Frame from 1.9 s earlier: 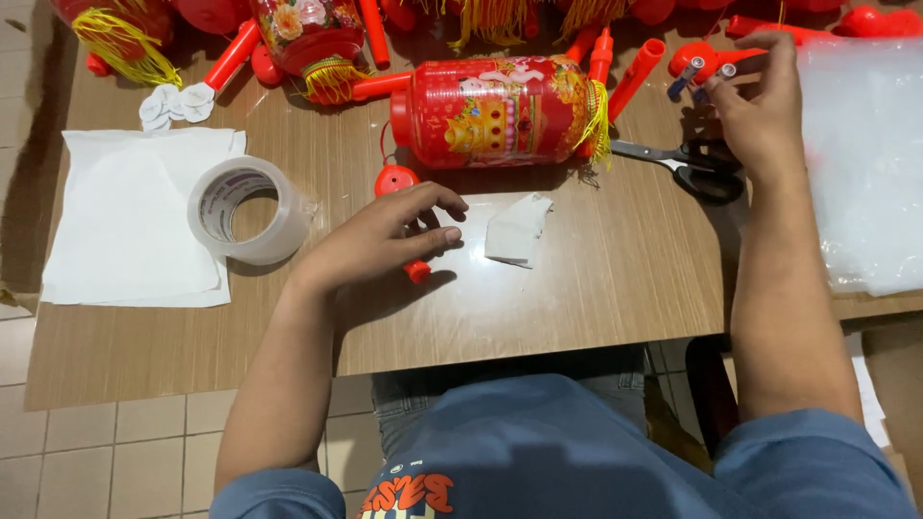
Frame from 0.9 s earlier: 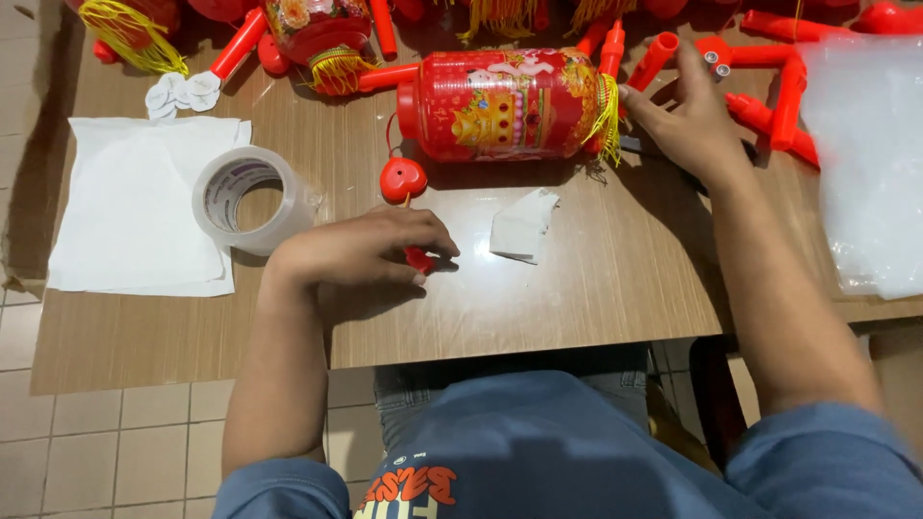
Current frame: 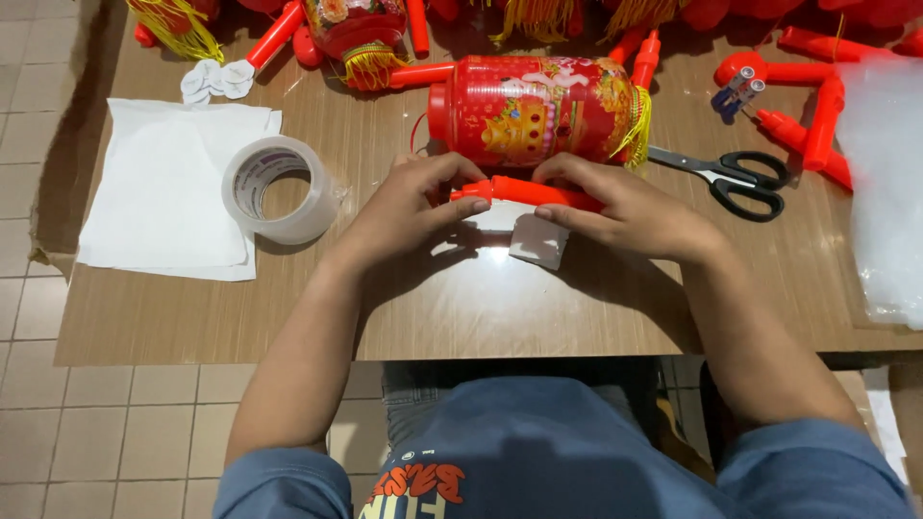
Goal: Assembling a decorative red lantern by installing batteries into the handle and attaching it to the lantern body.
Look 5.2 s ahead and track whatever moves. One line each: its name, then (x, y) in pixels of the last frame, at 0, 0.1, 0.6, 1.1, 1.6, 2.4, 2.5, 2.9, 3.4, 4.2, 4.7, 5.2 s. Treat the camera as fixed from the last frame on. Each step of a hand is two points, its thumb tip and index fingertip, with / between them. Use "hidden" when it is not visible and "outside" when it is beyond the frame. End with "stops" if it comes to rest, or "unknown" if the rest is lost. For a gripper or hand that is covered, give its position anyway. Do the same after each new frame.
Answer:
red plastic handle tube: (548, 195) (547, 195) (548, 192) (546, 190) (542, 196) (541, 182) (541, 182) (545, 186) (546, 189) (552, 172) stops
red tapered handle cap: (473, 190) (472, 191) (479, 193) (476, 192) (473, 199) (474, 174) (473, 175) (476, 183) (478, 181) (472, 170) stops
left hand: (482, 190)/(478, 179) (480, 189)/(478, 179) (489, 188)/(486, 195) (485, 179)/(482, 198) (486, 180)/(482, 220) (483, 175)/(491, 166) (486, 178)/(490, 167) (477, 169)/(482, 193) (495, 198)/(499, 168) (491, 186)/(490, 154) stops
right hand: (544, 212)/(527, 183) (542, 215)/(527, 184) (543, 214)/(530, 175) (540, 207)/(527, 176) (535, 204)/(522, 182) (534, 195)/(524, 165) (535, 197)/(524, 166) (533, 199)/(522, 170) (548, 193)/(530, 179) (560, 199)/(565, 154) (566, 188)/(565, 161) (573, 167)/(566, 179)

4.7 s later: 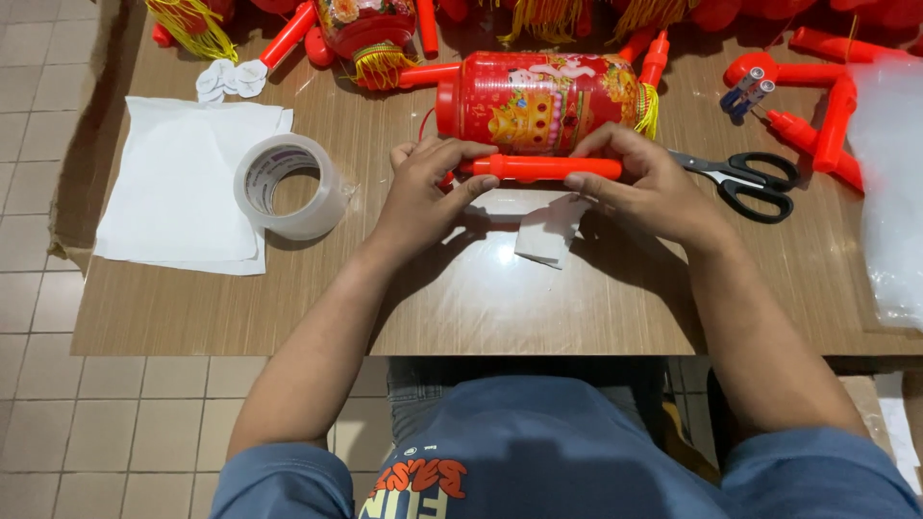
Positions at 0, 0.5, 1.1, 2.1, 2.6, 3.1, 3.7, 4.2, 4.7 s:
red plastic handle tube: (560, 169) (558, 171) (555, 181) (559, 193) (564, 192) (582, 189) (577, 198) (572, 193) (573, 189)
red tapered handle cap: (480, 166) (480, 169) (483, 170) (492, 180) (496, 175) (531, 173) hidden hidden hidden
small white tissue: (548, 231) (548, 231) (548, 231) (548, 231) (549, 231) (544, 221) (537, 175) (527, 188) (525, 180)
left hand: (499, 183)/(496, 151) (498, 184)/(497, 154) (499, 185)/(498, 157) (505, 192)/(505, 166) (552, 262)/(566, 238) (533, 241)/(541, 229) (531, 211)/(533, 193) (516, 192)/(516, 179) (512, 187)/(512, 177)
right hand: (573, 186)/(572, 159) (580, 166)/(573, 178) (571, 181)/(562, 197) (559, 207)/(542, 203) (561, 201)/(539, 193) (557, 198)/(541, 169) (560, 216)/(543, 185) (555, 209)/(539, 181) (563, 210)/(552, 181)

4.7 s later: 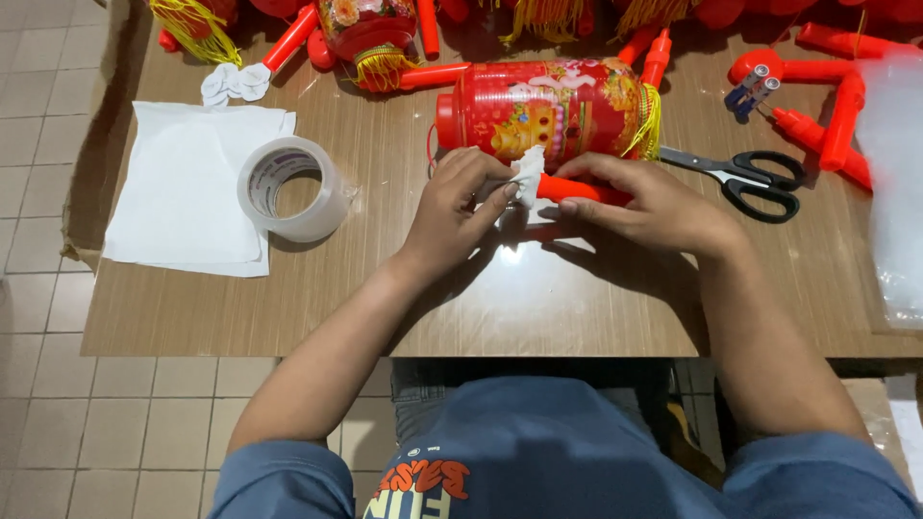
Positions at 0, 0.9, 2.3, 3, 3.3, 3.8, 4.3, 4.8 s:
red plastic handle tube: (577, 190) (580, 195) (573, 195) (580, 178) (579, 175) (581, 171) (566, 190) (562, 182)
red tapered handle cap: hidden hidden hidden hidden hidden (508, 188) (498, 208) hidden
small white tissue: (528, 182) (533, 191) (537, 203) (517, 185) (510, 189) (492, 181) (521, 174) (529, 194)
left hand: (515, 189)/(515, 178) (524, 198)/(531, 170) (533, 206)/(542, 197) (509, 194)/(519, 192) (508, 203)/(512, 214) (485, 175)/(496, 159) (501, 184)/(514, 165) (532, 205)/(533, 178)
right hand: (566, 211)/(555, 182) (565, 214)/(557, 196) (562, 216)/(566, 195) (574, 203)/(587, 169) (577, 195)/(590, 166) (578, 189)/(592, 155) (571, 208)/(568, 191) (559, 209)/(564, 163)

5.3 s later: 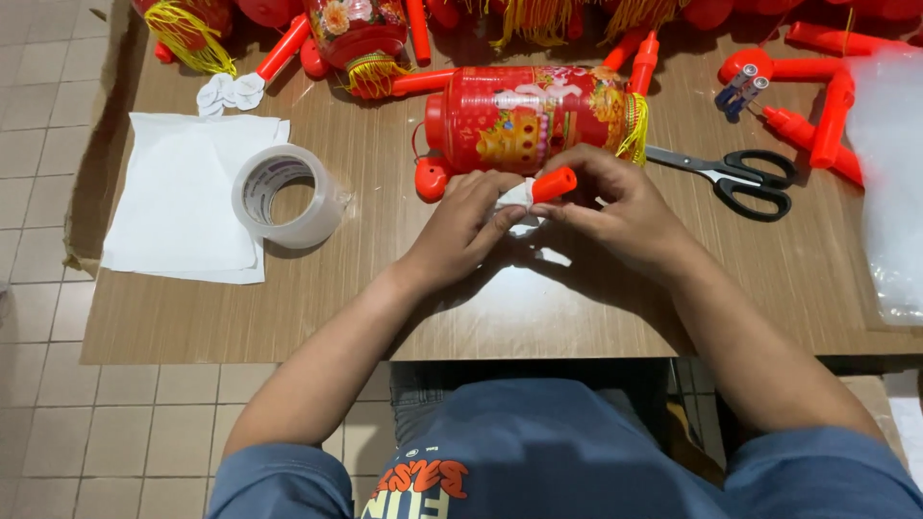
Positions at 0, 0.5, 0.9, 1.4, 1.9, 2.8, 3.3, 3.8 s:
red plastic handle tube: (539, 190) (510, 169) (511, 191) (488, 179) (478, 189) (568, 204) (577, 227) (549, 247)
red tapered handle cap: hidden hidden hidden (524, 226) (523, 229) (529, 241) (532, 253) hidden
red heart-shaped plastic connector: (433, 179) (433, 179) (433, 179) (433, 179) (433, 179) (433, 179) (433, 179) (429, 219)
small white tissue: (516, 203) (510, 183) (520, 200) (484, 171) (478, 162) (423, 126) (407, 122) (400, 117)
left hand: (520, 213)/(530, 187) (506, 198)/(512, 153) (510, 212)/(523, 172) (489, 185)/(493, 152) (469, 166)/(477, 160) (405, 135)/(418, 118) (390, 131)/(406, 122) (379, 130)/(399, 129)
right hand: (540, 211)/(540, 174) (513, 229)/(508, 178) (518, 245)/(502, 211) (504, 243)/(509, 226) (507, 241)/(521, 232) (550, 211)/(555, 183) (594, 192)/(610, 192) (466, 276)/(450, 211)

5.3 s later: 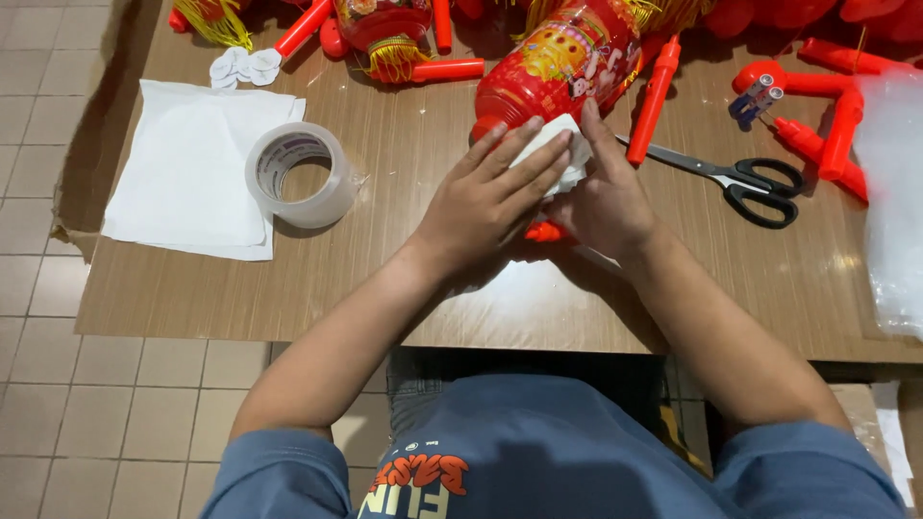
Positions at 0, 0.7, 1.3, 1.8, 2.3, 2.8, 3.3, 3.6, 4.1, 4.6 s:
red heart-shaped plastic connector: hidden (530, 183) (548, 143) (528, 188) (534, 177) hidden hidden hidden (529, 169) (504, 188)
small white tissue: (557, 153) (535, 150) (542, 174) (525, 159) (522, 160) (540, 171) (541, 162) (541, 170) (530, 149) (494, 161)
left hand: (551, 196)/(572, 155) (519, 190)/(534, 150) (537, 204)/(549, 184) (511, 186)/(525, 160) (513, 176)/(524, 162) (535, 194)/(545, 171) (530, 190)/(546, 155) (537, 197)/(547, 181) (526, 175)/(533, 149) (513, 161)/(504, 159)
right hand: (588, 106)/(513, 117) (573, 117)/(483, 137) (587, 107)/(519, 122) (518, 179)/(489, 150) (513, 218)/(507, 165) (523, 194)/(525, 142) (526, 196)/(553, 130) (534, 202)/(545, 133) (521, 193)/(547, 120) (488, 217)/(512, 128)

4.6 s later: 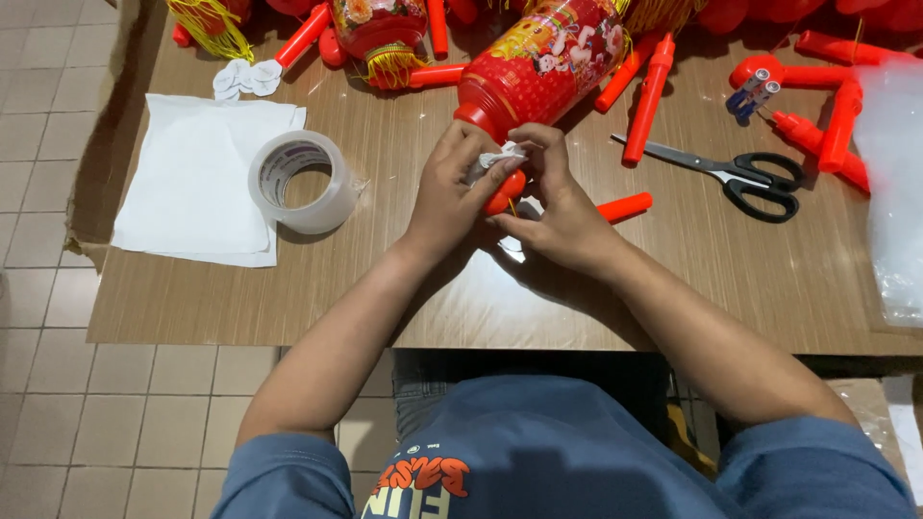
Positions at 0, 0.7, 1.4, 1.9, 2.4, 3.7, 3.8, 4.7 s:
red decorated lantern with yellow tassel: (542, 63) (542, 63) (542, 63) (542, 63) (550, 92) (592, 82) stops
red heart-shaped plastic connector: (503, 189) (531, 166) (524, 167) (507, 243) (494, 219) stops
small white tissue: (493, 163) (512, 168) (487, 164) (441, 129) (472, 135) (491, 137) (496, 141) (499, 144)
left hand: (512, 162)/(503, 161) (529, 184)/(520, 179) (493, 156)/(497, 166) (428, 112)/(445, 124) (471, 127)/(480, 123) (494, 168)/(497, 122) (502, 168)/(512, 141) (498, 180)/(499, 154)
right hand: (489, 219)/(510, 130) (515, 205)/(538, 121) (506, 201)/(533, 119) (502, 277)/(485, 213) (552, 163)/(572, 62) (643, 80)/(591, 47) (639, 78)/(589, 49) (634, 85)/(593, 60)

